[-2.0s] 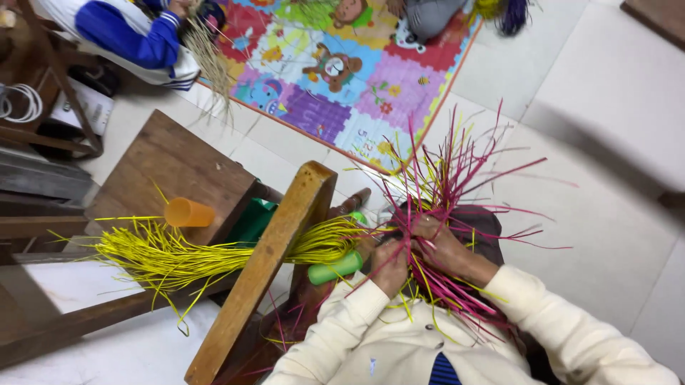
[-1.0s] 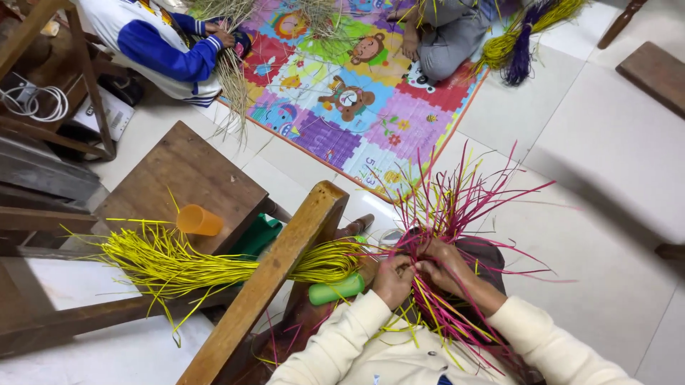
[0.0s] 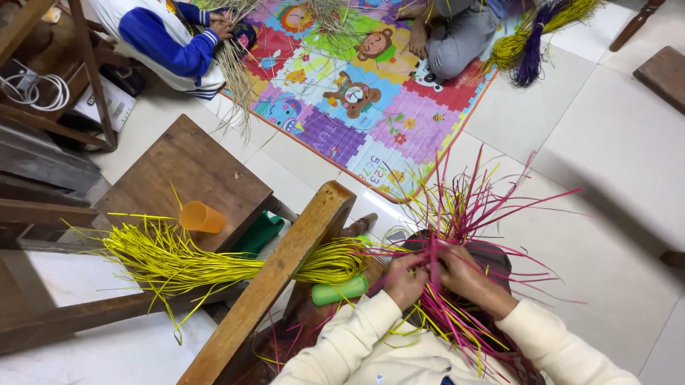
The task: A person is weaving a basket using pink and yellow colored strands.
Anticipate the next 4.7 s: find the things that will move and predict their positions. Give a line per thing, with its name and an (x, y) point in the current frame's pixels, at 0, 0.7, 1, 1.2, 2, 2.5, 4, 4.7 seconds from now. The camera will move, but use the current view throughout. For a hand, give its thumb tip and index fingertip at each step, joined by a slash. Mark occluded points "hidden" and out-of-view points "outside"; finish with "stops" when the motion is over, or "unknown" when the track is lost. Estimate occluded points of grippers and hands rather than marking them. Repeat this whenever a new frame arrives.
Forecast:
right hand: (428, 265)/(430, 260) (413, 223)/(417, 225) outside outside outside outside (430, 278)/(428, 273) (436, 281)/(433, 277)

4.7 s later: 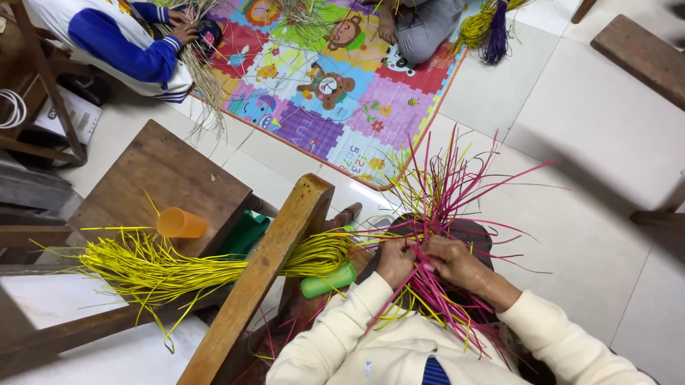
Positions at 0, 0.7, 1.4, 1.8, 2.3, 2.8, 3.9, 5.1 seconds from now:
pink and yellow partly woven basket: (430, 241) (427, 240) (435, 241) (429, 241) (428, 250) (429, 254) (437, 254) (448, 253)
left hand: (416, 250)/(422, 251) (414, 250)/(420, 246) (421, 250)/(423, 253) (416, 252)/(417, 252) (387, 203)/(385, 203) (400, 259)/(405, 257) (421, 263)/(416, 264) (429, 257)/(429, 255)
right hand: (422, 261)/(419, 258) (423, 247)/(419, 237) (422, 237)/(422, 238) (417, 261)/(419, 262) (420, 305)/(430, 287) (418, 302)/(430, 286) (430, 292)/(438, 284) (422, 244)/(417, 246)

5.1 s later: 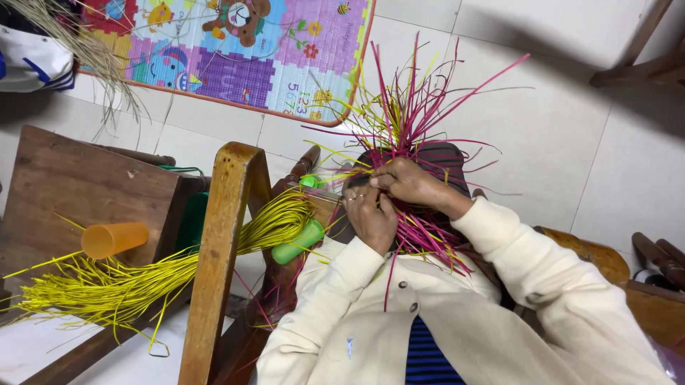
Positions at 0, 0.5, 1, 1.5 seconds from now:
pink and yellow partly woven basket: (401, 184) (393, 182) (380, 187) (381, 191)
left hand: (383, 194)/(382, 192) (370, 195)/(377, 192) (358, 210)/(362, 213) (373, 199)/(375, 198)
right hand: (372, 182)/(368, 185) (389, 201)/(390, 197) (385, 239)/(385, 242) (384, 217)/(382, 221)

